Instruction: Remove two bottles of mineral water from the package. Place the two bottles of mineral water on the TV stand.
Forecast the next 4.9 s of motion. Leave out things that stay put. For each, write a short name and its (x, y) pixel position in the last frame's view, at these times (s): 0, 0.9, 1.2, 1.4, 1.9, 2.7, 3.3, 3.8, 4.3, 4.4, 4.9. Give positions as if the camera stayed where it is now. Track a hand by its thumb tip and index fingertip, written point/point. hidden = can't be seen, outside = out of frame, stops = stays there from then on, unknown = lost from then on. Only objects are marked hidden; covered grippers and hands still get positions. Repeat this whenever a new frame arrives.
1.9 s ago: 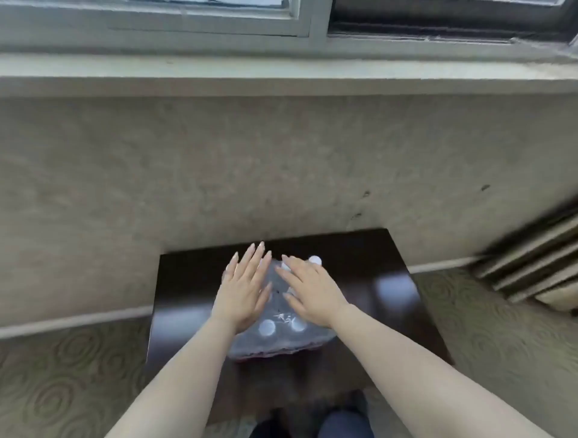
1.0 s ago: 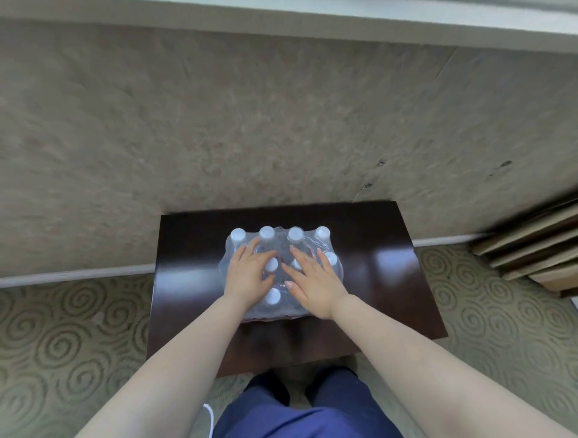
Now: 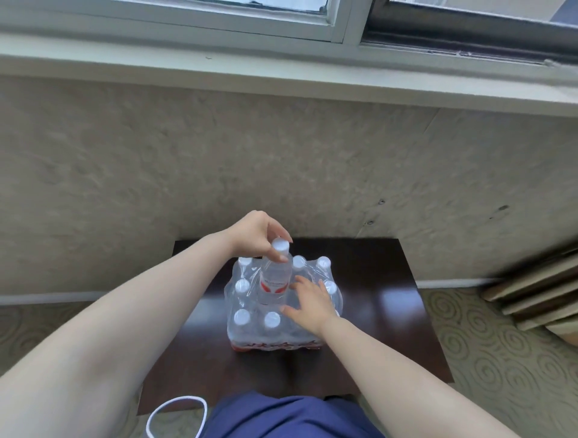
full water bottle with red and white label: (275, 278) (279, 239) (278, 247) (278, 257) (280, 258) (269, 260) (269, 261) (270, 261) (251, 284) (237, 305) outside
full water bottle with red and white label: hidden hidden hidden hidden (301, 293) (314, 247) (311, 249) (312, 254) (288, 251) (274, 262) outside
left hand: (284, 260)/(289, 242) (284, 241)/(285, 223) (286, 288)/(288, 255) (286, 297)/(291, 263) (288, 295)/(289, 265) (278, 301)/(289, 275) (278, 302)/(290, 279) (284, 299)/(289, 273) (281, 323)/(265, 282) (275, 340)/(261, 298) outside
right hand: (280, 304)/(288, 283) (259, 285)/(270, 261) (272, 298)/(273, 271) (289, 295)/(277, 277) (306, 298)/(304, 285) (323, 206)/(327, 210) (304, 257)/(315, 222) (301, 269)/(313, 240) (287, 261)/(275, 235) (276, 276)/(261, 247) outside/(142, 432)

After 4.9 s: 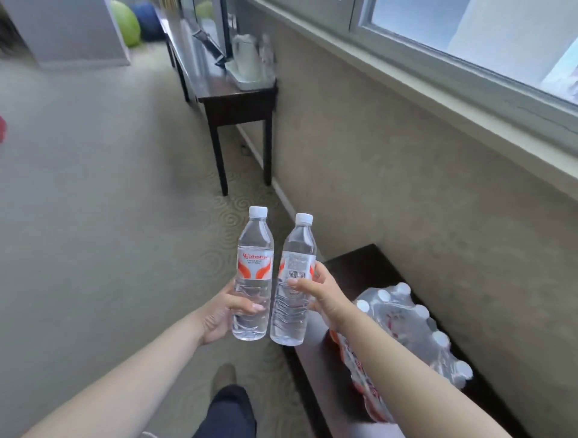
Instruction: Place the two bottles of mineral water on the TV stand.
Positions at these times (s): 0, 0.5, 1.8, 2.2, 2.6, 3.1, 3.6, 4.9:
full water bottle with red and white label: (254, 275) (135, 206) (92, 72) (95, 42) (109, 31) (152, 17) (188, 22) (205, 39)
full water bottle with red and white label: (294, 281) (161, 205) (106, 64) (102, 36) (118, 30) (156, 14) (187, 18) (207, 36)
left hand: (261, 316)/(270, 286) (150, 241)/(165, 222) (103, 94)/(114, 95) (100, 61)/(113, 62) (115, 51)/(123, 45) (153, 33)/(163, 30) (185, 37)/(198, 37) (202, 53)/(214, 51)
right hand: (289, 286)/(292, 265) (170, 217)/(175, 204) (113, 78)/(115, 75) (111, 50)/(116, 49) (126, 42)/(132, 42) (161, 25)/(167, 24) (191, 33)/(199, 30) (206, 50)/(219, 54)

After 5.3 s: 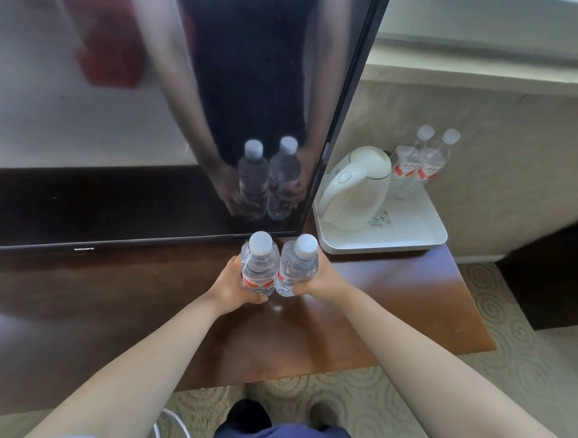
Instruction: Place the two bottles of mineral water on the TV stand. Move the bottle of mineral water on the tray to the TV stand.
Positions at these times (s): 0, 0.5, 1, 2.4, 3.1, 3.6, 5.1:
clear empty-looking bottle with white cap: (407, 163) (407, 163) (407, 163) (405, 164) (422, 176) (403, 253) (144, 277)
clear empty-looking bottle with white cap: (431, 166) (431, 166) (431, 166) (425, 167) (440, 179) (440, 254) (189, 267)
left hand: (269, 298)/(271, 272) (271, 300)/(270, 273) (292, 337)/(286, 334) (425, 156)/(416, 141) (452, 159)/(449, 145) (447, 236)/(436, 216) (134, 261)/(125, 244)
right hand: (290, 292)/(292, 257) (292, 295)/(292, 261) (318, 303)/(310, 260) (432, 169)/(432, 158) (451, 180)/(458, 147) (455, 265)/(466, 223) (160, 288)/(174, 241)

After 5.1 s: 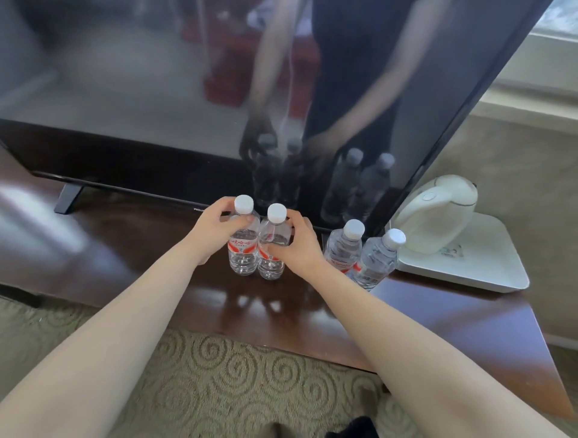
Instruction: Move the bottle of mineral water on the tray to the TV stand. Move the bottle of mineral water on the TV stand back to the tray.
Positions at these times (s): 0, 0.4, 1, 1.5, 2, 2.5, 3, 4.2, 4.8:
full water bottle with red and white label: (342, 250) (342, 250) (341, 259) (347, 261) (469, 262) (491, 223) (478, 206) (472, 204) (473, 204)
full water bottle with red and white label: (376, 261) (376, 261) (373, 266) (380, 270) (519, 271) (528, 229) (513, 209) stops
clear empty-looking bottle with white cap: (274, 244) (272, 247) (266, 254) (266, 254) (266, 254) (266, 254) (266, 254) hidden hidden
left hand: (253, 216)/(251, 202) (255, 222)/(248, 197) (361, 257)/(372, 219) (376, 251)/(380, 233) (514, 246)/(518, 226) (528, 205)/(523, 191) (515, 185)/(507, 174) (508, 178)/(495, 167) (515, 174)/(493, 166)
right hand: (262, 244)/(278, 212) (267, 257)/(288, 208) (374, 276)/(397, 229) (378, 278)/(389, 242) (518, 278)/(536, 239) (528, 234)/(538, 204) (513, 212)/(526, 188) (527, 181)/(522, 174) (531, 184)/(515, 173)

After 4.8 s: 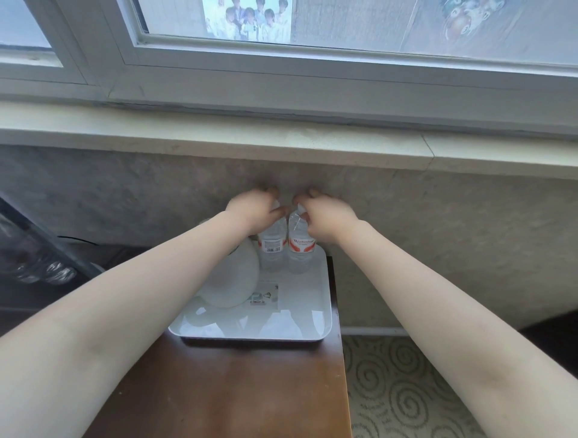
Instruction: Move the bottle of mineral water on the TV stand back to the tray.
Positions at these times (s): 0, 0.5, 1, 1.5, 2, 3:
left hand: (285, 206)/(271, 197) (279, 211)/(284, 203) (283, 209)/(274, 199) (286, 212)/(276, 200) (287, 211)/(276, 201) (279, 211)/(275, 190)
right hand: (308, 214)/(296, 201) (307, 215)/(292, 198) (302, 215)/(298, 206) (292, 215)/(305, 200) (306, 215)/(306, 202) (303, 215)/(304, 199)

